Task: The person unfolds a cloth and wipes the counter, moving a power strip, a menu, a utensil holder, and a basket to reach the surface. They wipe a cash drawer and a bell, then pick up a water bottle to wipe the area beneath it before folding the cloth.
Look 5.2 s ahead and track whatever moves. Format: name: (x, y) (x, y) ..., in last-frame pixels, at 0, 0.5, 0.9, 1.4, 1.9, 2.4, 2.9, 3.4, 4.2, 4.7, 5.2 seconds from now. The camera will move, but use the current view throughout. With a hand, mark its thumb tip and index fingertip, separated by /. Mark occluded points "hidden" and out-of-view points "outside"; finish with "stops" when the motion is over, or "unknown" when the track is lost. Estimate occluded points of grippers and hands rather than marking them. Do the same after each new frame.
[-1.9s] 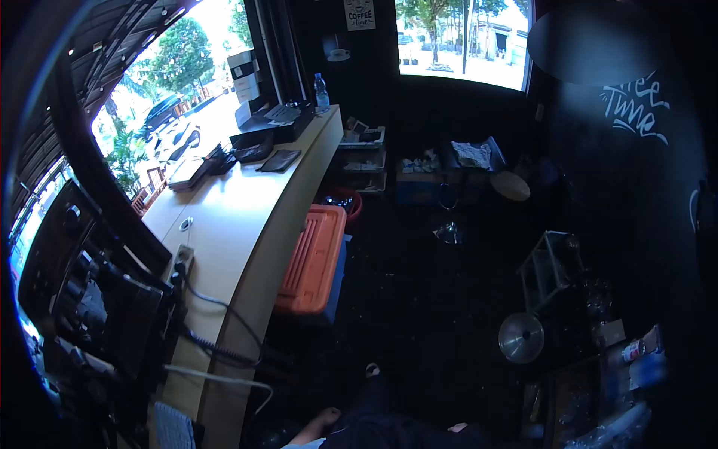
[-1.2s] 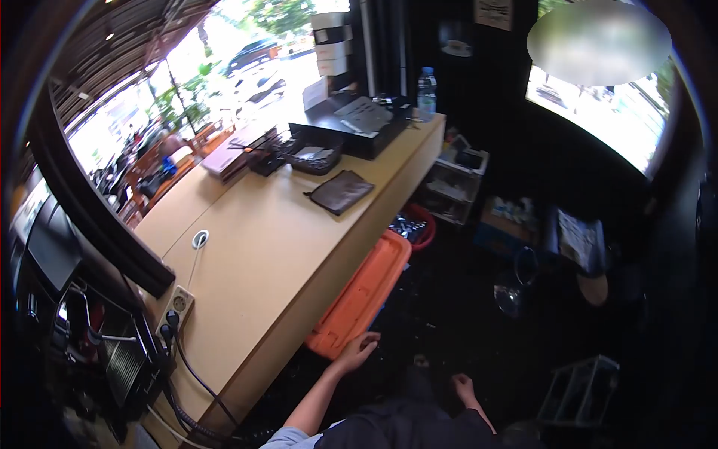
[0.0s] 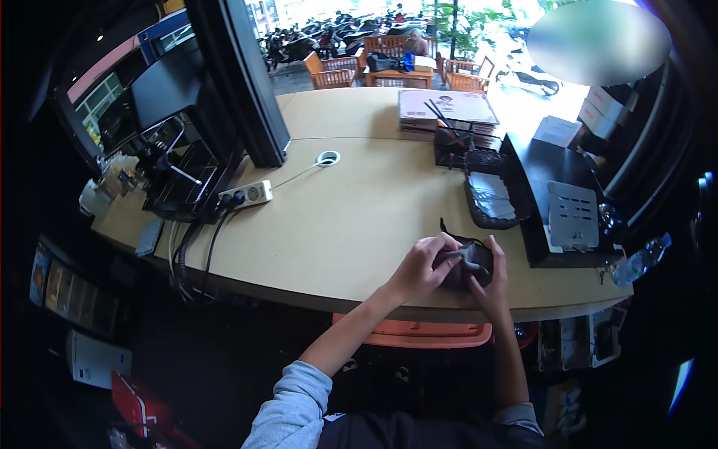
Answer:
dark grey cloth: (464, 263) (287, 256) (262, 190) (337, 216) (356, 253) (350, 242) (340, 174) (382, 212) (327, 150) (347, 201) (318, 182)
left hand: (457, 256)/(452, 248) (308, 199)/(306, 188) (227, 140)/(225, 137) (278, 217)/(277, 209) (299, 225)/(296, 201) (305, 249)/(301, 246) (286, 177)/(285, 177) (269, 202)/(265, 179) (250, 201)/(249, 174) (249, 206)/(246, 177) (241, 211)/(242, 187)
right hand: (469, 272)/(492, 239) (319, 235)/(318, 205) (337, 183)/(347, 183) (426, 220)/(424, 215) (426, 254)/(430, 247) (404, 263)/(403, 261) (414, 181)/(415, 181) (359, 217)/(353, 193) (308, 155)/(301, 149) (326, 205)/(331, 182) (289, 175)/(298, 156)

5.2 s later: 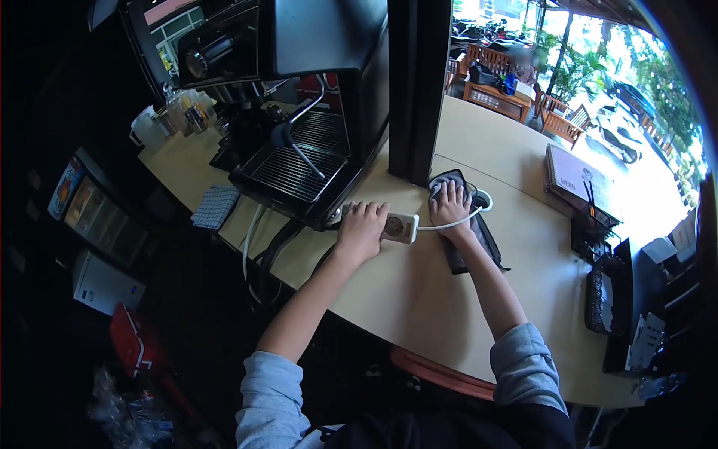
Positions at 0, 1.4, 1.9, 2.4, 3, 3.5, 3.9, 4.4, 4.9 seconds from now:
dark grey cloth: (463, 224) (391, 288) (402, 281) (390, 313) (480, 287) (325, 269) (343, 289) (313, 265) (343, 295)
left hand: (373, 233)/(383, 204) (375, 233)/(378, 194) (367, 245)/(379, 206) (373, 244)/(384, 208) (310, 299)/(295, 284) (299, 287)/(292, 286) (294, 294)/(288, 292) (267, 288)/(255, 278) (263, 284)/(253, 276)
right hand: (431, 202)/(447, 182) (364, 311)/(348, 290) (345, 287)/(341, 263) (359, 342)/(341, 331) (447, 295)/(450, 266) (293, 277)/(289, 246) (320, 317)/(304, 293) (276, 280)/(280, 249) (334, 326)/(309, 319)

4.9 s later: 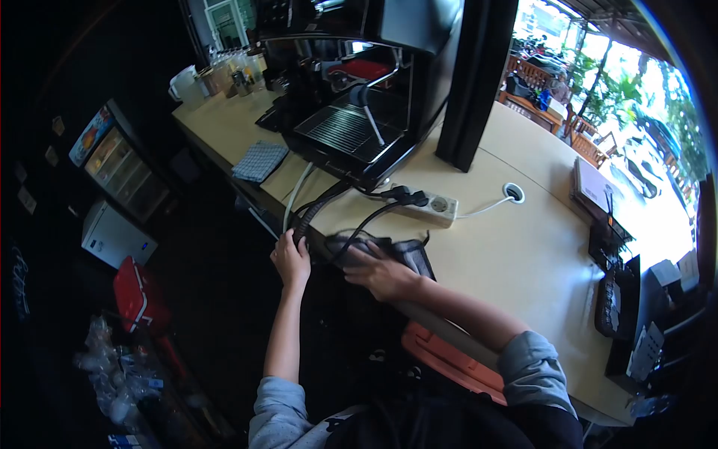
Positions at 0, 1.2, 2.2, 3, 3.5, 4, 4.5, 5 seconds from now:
dark grey cloth: (384, 257) (480, 303) (414, 294) (284, 346) (304, 340) (425, 359) (550, 318) (568, 232)
left hand: (302, 239)/(293, 230) (451, 321)/(456, 291) (364, 307)/(368, 297) (287, 345)/(282, 327) (286, 330)/(277, 303) (375, 314)/(376, 304) (511, 264)/(521, 246) (447, 229)/(457, 193)
right hand: (371, 288)/(347, 278) (452, 316)/(447, 293) (428, 320)/(420, 290) (309, 347)/(322, 337) (364, 342)/(370, 337) (492, 367)/(497, 361) (549, 333)/(563, 305) (557, 208)/(561, 201)

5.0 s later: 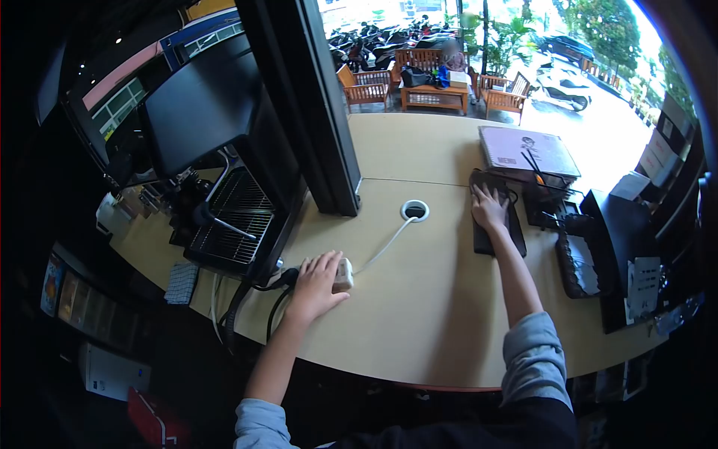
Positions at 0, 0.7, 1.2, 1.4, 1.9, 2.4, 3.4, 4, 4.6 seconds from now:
dark grey cloth: (496, 216) (415, 268) (379, 288) (407, 258) (336, 340) (478, 291) (400, 343) (403, 314) (549, 349)
white power strip: (330, 275) (323, 257) (320, 251) (321, 251) (327, 254) (325, 252) (327, 261) (326, 263) (331, 277)
left hand: (346, 292)/(339, 253) (336, 274)/(325, 240) (329, 268)/(317, 234) (331, 270)/(318, 237) (336, 276)/(328, 243) (332, 275)/(323, 241) (334, 283)/(326, 249) (338, 287)/(331, 252) (367, 292)/(363, 246)
right hand: (472, 198)/(475, 186) (383, 277)/(379, 248) (358, 305)/(341, 285) (371, 259)/(370, 237) (320, 376)/(300, 366) (447, 291)/(444, 267) (392, 376)/(371, 357) (364, 329)/(354, 304) (531, 368)/(537, 345)

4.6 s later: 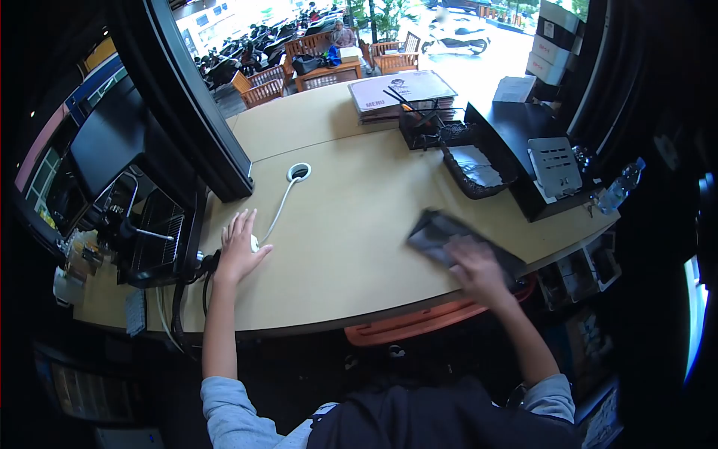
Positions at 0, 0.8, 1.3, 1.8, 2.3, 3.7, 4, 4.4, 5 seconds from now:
dark grey cloth: (462, 248) (393, 202) (474, 242) (527, 234) (555, 286) (208, 391) (205, 390) (225, 407) (226, 407)
left hand: (268, 249)/(252, 210) (349, 227)/(349, 197) (426, 245)/(437, 216) (484, 249)/(495, 227) (492, 268)/(500, 245) (183, 385)/(180, 376) (172, 370)/(179, 364) (196, 401)/(192, 375) (196, 392)/(182, 369)
right hand: (452, 272)/(448, 248) (369, 194)/(381, 174) (451, 261)/(456, 239) (534, 258)/(535, 243) (592, 288)/(583, 274) (192, 384)/(188, 375) (197, 386)/(191, 384) (201, 397)/(198, 386) (228, 402)/(224, 387)

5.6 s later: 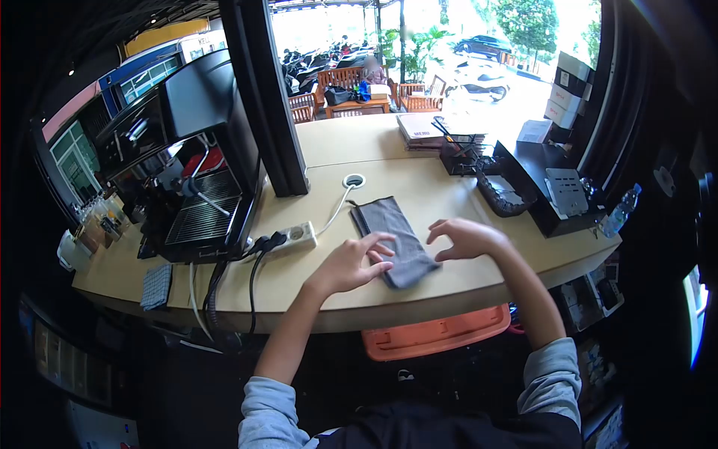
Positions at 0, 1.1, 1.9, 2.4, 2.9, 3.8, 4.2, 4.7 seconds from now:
dark grey cloth: (394, 240) (418, 196) (469, 222) stops
black mesh utensil holder: (464, 158) (464, 158) (464, 158) (460, 154) (385, 148) (340, 155) (343, 155) (350, 151)
left hand: (387, 265)/(390, 240) (381, 210)/(372, 199) (459, 178)/(454, 164) (447, 167)/(444, 163) (365, 166)/(361, 163) (327, 182)/(325, 170) (334, 185)/(327, 166) (416, 201)/(414, 179)
right hand: (437, 260)/(431, 244) (403, 202)/(408, 184) (456, 221)/(466, 203) (457, 220)/(466, 203) (434, 204)/(441, 180) (356, 173)/(374, 153) (358, 175)/(376, 156) (497, 204)/(502, 193)

